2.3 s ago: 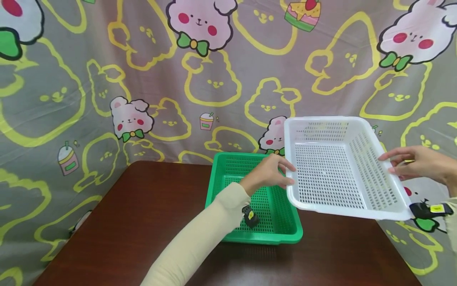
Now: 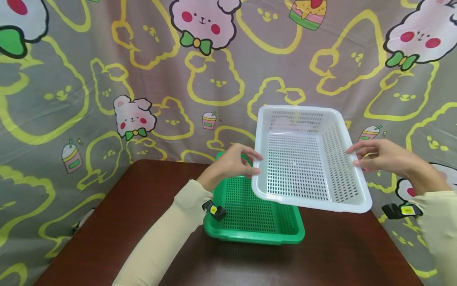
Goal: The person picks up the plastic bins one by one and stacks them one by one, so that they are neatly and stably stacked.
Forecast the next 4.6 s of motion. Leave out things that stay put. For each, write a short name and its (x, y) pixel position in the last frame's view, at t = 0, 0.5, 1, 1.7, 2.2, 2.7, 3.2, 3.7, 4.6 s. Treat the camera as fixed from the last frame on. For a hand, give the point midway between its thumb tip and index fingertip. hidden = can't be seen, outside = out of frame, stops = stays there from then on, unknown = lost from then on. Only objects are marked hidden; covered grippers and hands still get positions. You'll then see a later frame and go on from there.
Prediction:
white perforated plastic bin: (305, 159) (293, 161) (282, 164) (272, 169) (264, 172) (258, 177) (256, 182) (255, 187) (254, 193)
left hand: (261, 167) (249, 168) (239, 171) (228, 177) (220, 180) (214, 185) (214, 190) (213, 194) (214, 199)
right hand: (349, 160) (336, 161) (325, 164) (313, 168) (305, 171) (298, 175) (296, 180) (293, 185) (291, 191)

